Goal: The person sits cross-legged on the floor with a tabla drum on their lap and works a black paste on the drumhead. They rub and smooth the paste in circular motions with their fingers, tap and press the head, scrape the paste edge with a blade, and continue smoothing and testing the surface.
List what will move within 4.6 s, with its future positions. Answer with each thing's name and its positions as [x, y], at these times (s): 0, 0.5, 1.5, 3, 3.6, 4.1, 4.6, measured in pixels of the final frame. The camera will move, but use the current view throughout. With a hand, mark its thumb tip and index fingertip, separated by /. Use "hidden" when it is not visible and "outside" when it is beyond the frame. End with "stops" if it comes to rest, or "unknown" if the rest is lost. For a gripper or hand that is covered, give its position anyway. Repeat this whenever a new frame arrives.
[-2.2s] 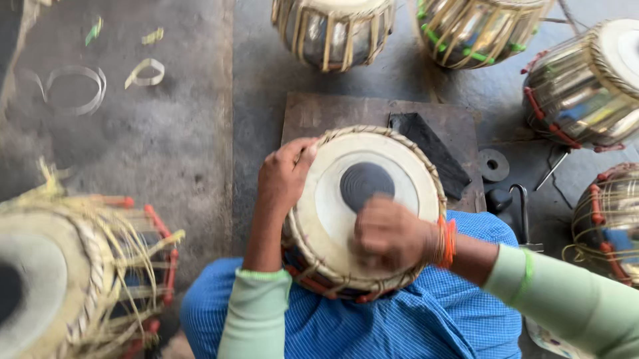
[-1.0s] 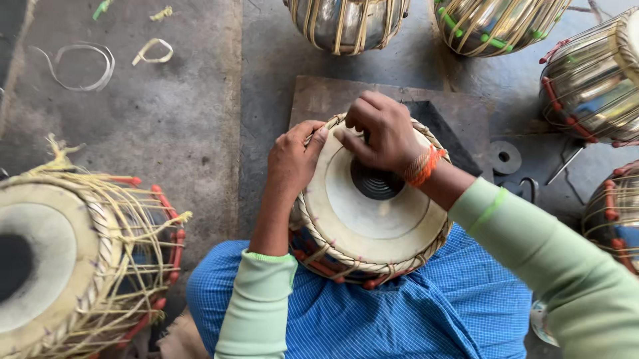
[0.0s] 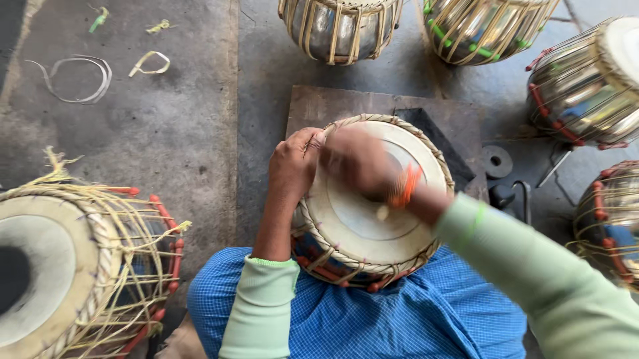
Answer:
tabla drum with red pegs: [371, 203] [371, 201] [370, 201] [372, 194] [352, 204] stops
left hand: [318, 134]/[319, 131] [319, 137]/[320, 130] [317, 138]/[319, 130] [379, 238]/[358, 177] [384, 263]/[352, 201] [409, 283]/[373, 218] [425, 200]/[408, 150]
right hand: [330, 171]/[329, 164] [352, 189]/[350, 188] [345, 194]/[348, 183] [409, 171]/[415, 165] [387, 132]/[372, 137] [392, 126]/[372, 137] [391, 129]/[370, 131]

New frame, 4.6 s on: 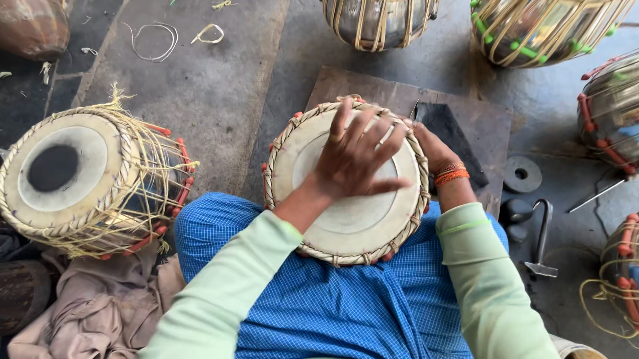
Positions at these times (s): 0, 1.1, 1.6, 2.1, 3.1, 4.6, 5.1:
tabla drum with red pegs: [346, 182] [350, 182] [358, 182] [366, 176] [143, 55] stops
tabla drum with plain tan straps: [379, 20] [379, 20] [379, 20] [379, 20] [379, 20] [357, 44] [364, 182]
left hand: [404, 187]/[395, 134] [391, 218]/[381, 150] [355, 258]/[325, 190] [332, 233]/[297, 170] [159, 81]/[118, 75] [365, 26]/outside [335, 221]/[307, 193]
right hand: [402, 120]/[382, 119] [400, 124]/[381, 125] [413, 123]/[402, 126] [422, 120]/[406, 125] [402, 137]/[390, 131] [411, 130]/[398, 134] [458, 162]/[437, 152]

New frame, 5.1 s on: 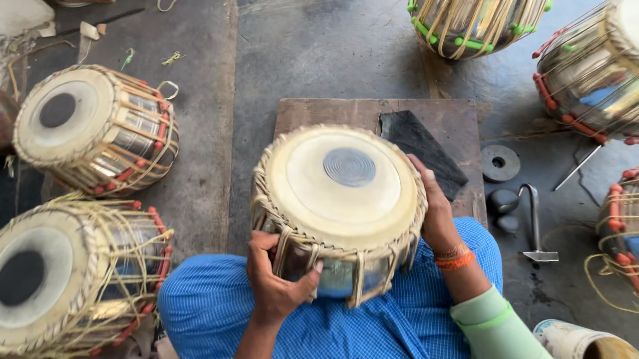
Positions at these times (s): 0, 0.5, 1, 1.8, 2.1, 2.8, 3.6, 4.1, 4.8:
tabla drum with plain tan straps: [339, 212] [335, 230] [333, 231] [331, 235] [328, 235] [322, 233] [325, 231] [326, 230] [326, 237]
left hand: [318, 261]/[283, 239] [327, 295]/[291, 275] [325, 298]/[288, 280] [272, 292]/[254, 276] [375, 234]/[367, 182] [380, 220]/[377, 166] [383, 225]/[358, 162] [361, 302]/[334, 217] [240, 243]/[226, 200]
right hand: [429, 169]/[408, 160] [391, 259]/[394, 189] [408, 254]/[398, 186] [366, 148]/[349, 164] [369, 148]/[347, 162] [361, 148]/[335, 151] [365, 145]/[342, 153] [363, 146]/[341, 162] [368, 150]/[344, 161]

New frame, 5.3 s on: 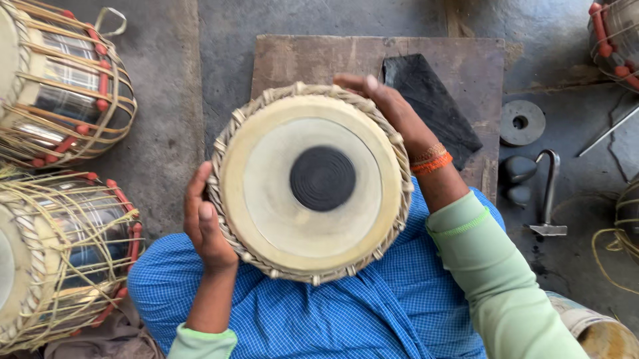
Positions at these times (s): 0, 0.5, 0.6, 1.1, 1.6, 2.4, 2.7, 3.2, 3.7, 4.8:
tabla drum with plain tan straps: [310, 184] [298, 161] [308, 159] [299, 168] [326, 162] [318, 178] [319, 179] [321, 178] stops
smooth black polishing stone: [428, 150] [423, 148] [422, 145] [423, 85] hidden hidden hidden hidden hidden hidden
left hand: [208, 204]/[208, 164] [213, 183]/[199, 159] [221, 177]/[205, 151] [344, 231]/[309, 169] [264, 119]/[246, 86] [277, 131]/[266, 93] [273, 131]/[263, 94] [265, 123]/[264, 94] [273, 121]/[265, 90] [262, 122]/[259, 97]
right hand: [370, 78]/[337, 80] [408, 145]/[431, 116] [409, 145]/[434, 113] [400, 80]/[412, 90] [314, 139]/[321, 137] [303, 174]/[318, 170] [293, 202]/[301, 193] [286, 153]/[287, 144] [305, 162]/[315, 156] [288, 121]/[283, 102]

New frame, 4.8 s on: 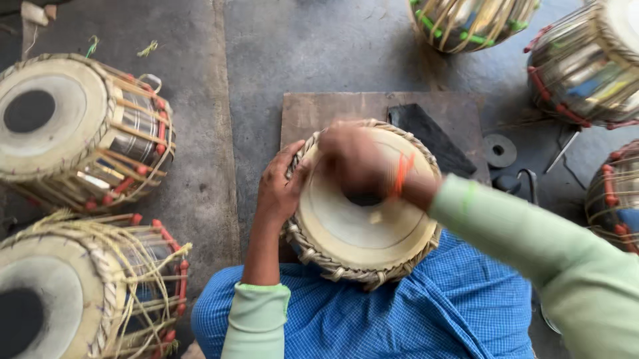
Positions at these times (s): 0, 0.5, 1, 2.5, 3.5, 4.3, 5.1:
smooth black polishing stone: hidden hidden [418, 113] hidden hidden hidden [268, 172]
left hand: [309, 160]/[300, 142] [312, 158]/[301, 140] [327, 149]/[309, 119] [354, 167]/[350, 161] [361, 157]/[355, 164] [358, 143]/[352, 149] [284, 168]/[277, 158]
right hand: [330, 158]/[328, 142] [355, 216]/[375, 214] [419, 65]/[416, 81] [428, 151]/[431, 143] [441, 177]/[430, 141] [446, 167]/[429, 144] [456, 176]/[441, 149]

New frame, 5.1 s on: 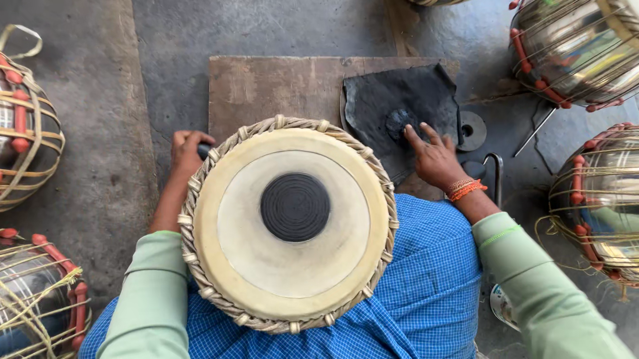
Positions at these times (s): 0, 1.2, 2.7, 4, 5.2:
tabla drum with plain tan straps: [290, 223] [290, 223] [273, 224] [282, 224] [293, 216]
smooth black polishing stone: [204, 151] [183, 180] hidden [126, 248] [126, 248]
left hand: [224, 145]/[214, 133] [197, 194]/[188, 167] [258, 132]/[259, 93] [249, 129]/[263, 113] [276, 147]/[265, 112]
right hand: [422, 153]/[407, 123] [436, 147]/[431, 115] [350, 159]/[355, 100] [283, 300]/[276, 208] [270, 325]/[263, 225]

